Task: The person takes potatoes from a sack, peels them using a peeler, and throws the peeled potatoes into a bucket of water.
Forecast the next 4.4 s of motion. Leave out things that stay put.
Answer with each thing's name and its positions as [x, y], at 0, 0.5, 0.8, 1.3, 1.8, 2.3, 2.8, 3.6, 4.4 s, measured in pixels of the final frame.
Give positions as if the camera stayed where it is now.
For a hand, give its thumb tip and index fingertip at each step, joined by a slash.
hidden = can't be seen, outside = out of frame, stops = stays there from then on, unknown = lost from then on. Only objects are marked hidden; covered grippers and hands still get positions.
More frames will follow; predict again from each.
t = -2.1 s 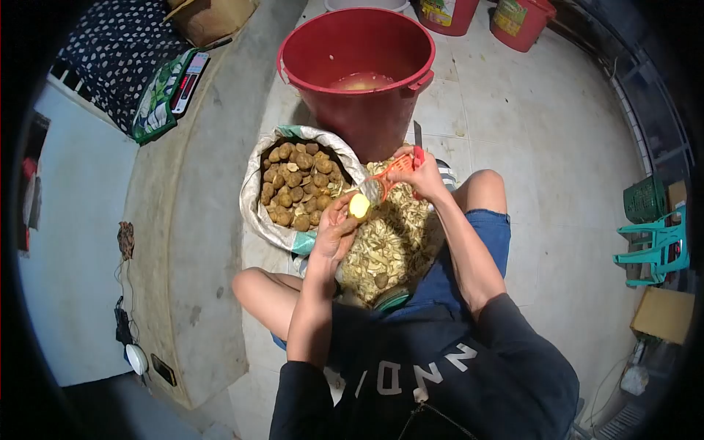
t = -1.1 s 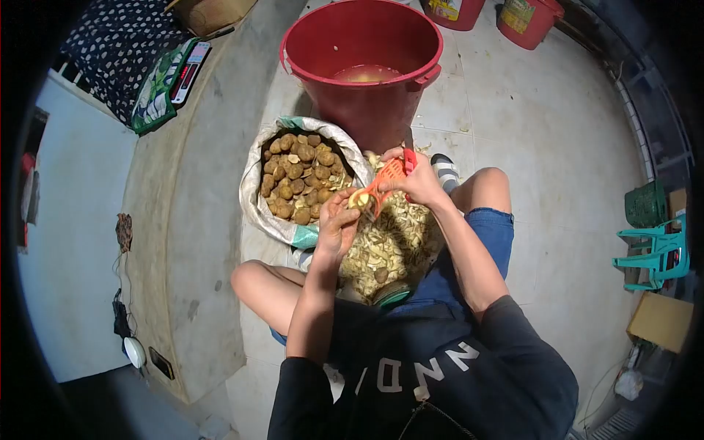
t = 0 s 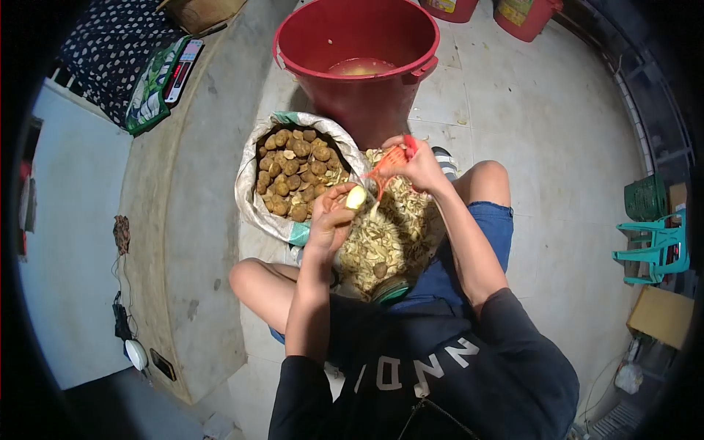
orange peeler: [385, 167] [388, 163] [389, 162] [389, 161] [388, 163] [387, 166] [389, 158] [393, 154] [386, 169]
red-handled knife: [409, 141] [414, 137] [417, 136] [418, 135] [419, 136] [414, 139] [423, 132] [424, 131] [420, 141]
small potato: [354, 198] [354, 198] [355, 201] [355, 198] [355, 198] [354, 195] [344, 183] [354, 197] [353, 196]
left hand: [351, 214]/[356, 186] [349, 218]/[357, 187] [348, 218]/[356, 187] [351, 213]/[357, 180] [350, 215]/[354, 182] [348, 212]/[353, 181] [333, 196]/[342, 177] [346, 203]/[352, 185] [345, 200]/[351, 183]
right hand: [380, 180]/[382, 155] [383, 173]/[386, 148] [387, 167]/[393, 143] [385, 167]/[390, 143] [387, 166]/[392, 141] [382, 173]/[385, 144] [388, 160]/[394, 135] stops

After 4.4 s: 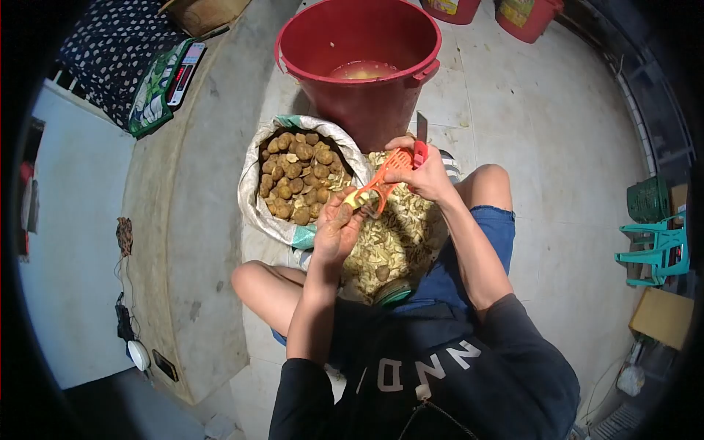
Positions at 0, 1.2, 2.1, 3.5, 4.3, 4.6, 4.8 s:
orange peeler: [387, 174] [423, 156] [395, 164] [391, 162] [379, 176] [388, 167] [381, 175]
red-handled knife: [421, 145] [451, 131] [413, 144] [418, 140] [406, 149] [411, 143] [407, 149]
small potato: [354, 201] [328, 68] hidden hidden hidden hidden hidden
round potato: hidden hidden [307, 168] [354, 198] stops
left hand: [347, 205]/[353, 188] [329, 164]/[328, 161] [300, 166]/[301, 162] [354, 211]/[352, 184] [349, 212]/[347, 184] [355, 217]/[353, 186] [354, 214]/[351, 184]
right hand: [389, 163]/[395, 141] [421, 153]/[429, 136] [396, 162]/[403, 142] [386, 170]/[394, 150] [375, 182]/[382, 158] stops

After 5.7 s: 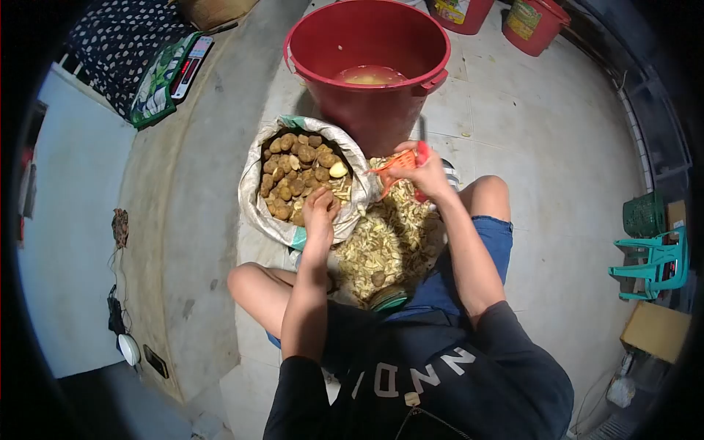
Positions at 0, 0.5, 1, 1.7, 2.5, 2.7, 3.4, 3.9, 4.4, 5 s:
orange peeler: [392, 167] [433, 152] [420, 157] [373, 175] [383, 159] [381, 162] [383, 166] [381, 169] stops
red-handled knife: [422, 146] [463, 130] [442, 136] [398, 150] [402, 138] [402, 138] [406, 141] stops
round potato: [339, 169] [339, 168] [339, 167] [342, 205] [355, 202] [356, 202] [349, 201] [350, 202] [352, 202] [348, 195]
left hand: [329, 191]/[328, 183] [348, 173]/[334, 169] [339, 170]/[335, 157] [349, 222]/[338, 183] [353, 222]/[354, 190] [352, 221]/[353, 191] [347, 216]/[347, 186] [344, 221]/[347, 189] [350, 217]/[348, 189] [342, 210]/[346, 185]
right hand: [390, 172]/[397, 153] [430, 149]/[438, 135] [418, 156]/[427, 138] [368, 185]/[375, 161] [379, 166]/[383, 146] [376, 168]/[380, 147] [376, 175]/[381, 151] stops

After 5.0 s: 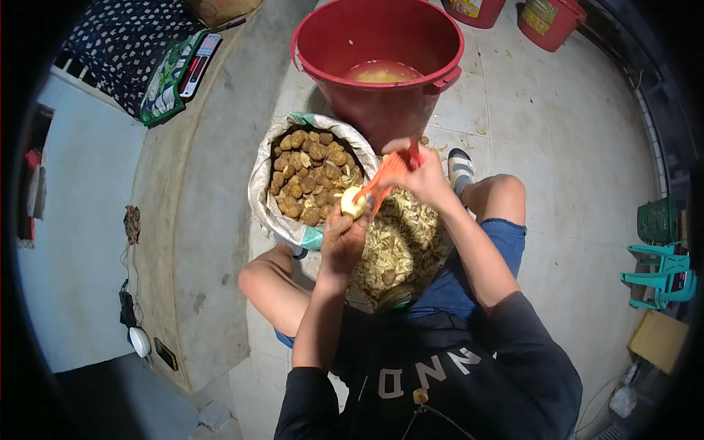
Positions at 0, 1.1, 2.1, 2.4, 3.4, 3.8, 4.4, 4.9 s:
orange peeler: [385, 177] [389, 171] [390, 172] [388, 185] [392, 166] [389, 166] [379, 173] [431, 140]
red-handled knife: [415, 150] [417, 143] [419, 145] [404, 153] [419, 141] [421, 139] [413, 145] [474, 128]
round potato: [353, 202] [354, 214] [358, 215] [365, 220] [347, 208] [348, 211] [347, 207] [327, 59]
left hand: [347, 218]/[352, 190] [354, 224]/[351, 198] [357, 225]/[356, 202] [371, 233]/[361, 204] [341, 216]/[342, 191] [343, 215]/[347, 195] [330, 204]/[348, 193] [323, 87]/[353, 88]
right hand: [380, 182]/[388, 153] [385, 173]/[391, 151] [382, 178]/[387, 153] [384, 189]/[384, 163] [389, 169]/[395, 146] [381, 176]/[385, 151] [377, 174]/[387, 152] [430, 139]/[445, 123]

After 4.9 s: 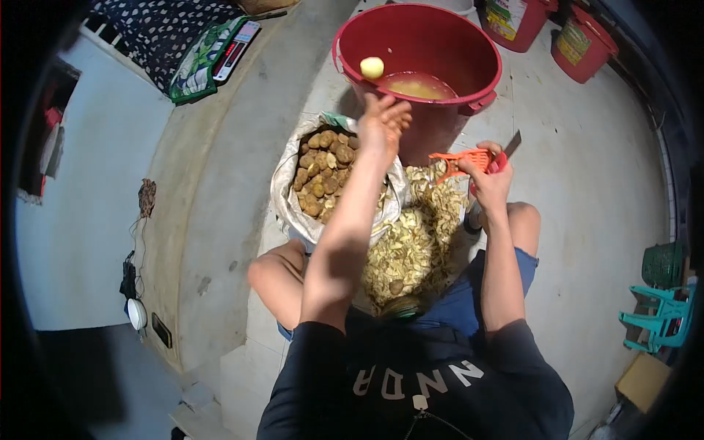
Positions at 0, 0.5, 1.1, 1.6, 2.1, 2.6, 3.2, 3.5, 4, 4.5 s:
orange peeler: [462, 162] [443, 181] [431, 174] [410, 188] [400, 201] [390, 221] [397, 216] [394, 226] [414, 191] [396, 224]
red-handled knife: [504, 156] [468, 171] [451, 165] [430, 172] [421, 183] [405, 204] [411, 200] [410, 210] [434, 172] [410, 206]
large oval potato: hidden hidden hidden [367, 193] [378, 230] [373, 230] [376, 233] [374, 231] [379, 234] [372, 232]
left hand: [365, 94]/[393, 99] [334, 170]/[327, 158] [333, 165]/[323, 146] [356, 179]/[367, 177] [372, 210]/[383, 213] [371, 213]/[383, 216] [375, 215]/[385, 213] [372, 213]/[384, 214] [374, 215]/[387, 216] [370, 209]/[377, 210]
right hand: [462, 161]/[477, 147] [444, 182]/[455, 161] [434, 176]/[441, 157] [408, 190]/[422, 170] [401, 201]/[411, 181] [390, 226]/[397, 200] [398, 217]/[402, 194] [392, 230]/[398, 200] [405, 195]/[415, 172] [393, 226]/[400, 198]

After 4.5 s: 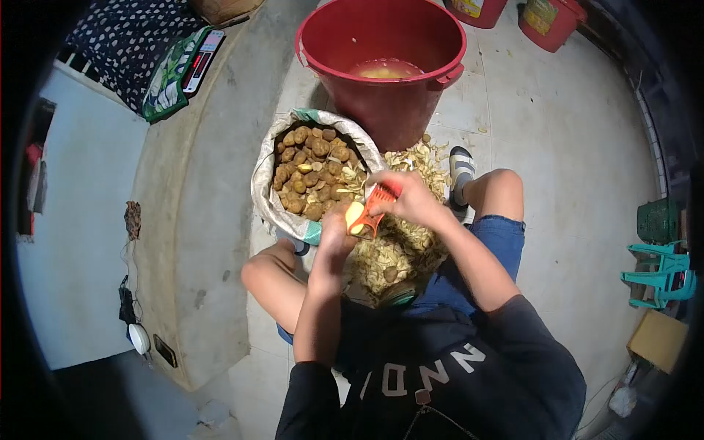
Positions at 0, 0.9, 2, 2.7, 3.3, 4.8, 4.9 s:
orange peeler: [376, 205] [381, 191] [376, 205] [377, 198] [385, 180] [381, 186] [388, 172]
red-handled knife: [388, 185] [399, 170] [389, 187] [395, 176] [409, 154] [401, 160] [412, 149]
left hand: [350, 195]/[357, 195] [355, 204]/[369, 202] [355, 204]/[367, 203] [350, 200]/[362, 199] [345, 194]/[352, 193] [346, 199]/[348, 205] [343, 199]/[348, 206]
right hand: [373, 207]/[377, 178] [376, 199]/[379, 174] [375, 209]/[376, 181] [375, 203]/[379, 182] [382, 185]/[386, 159] [377, 185]/[382, 166] [381, 177]/[387, 158]

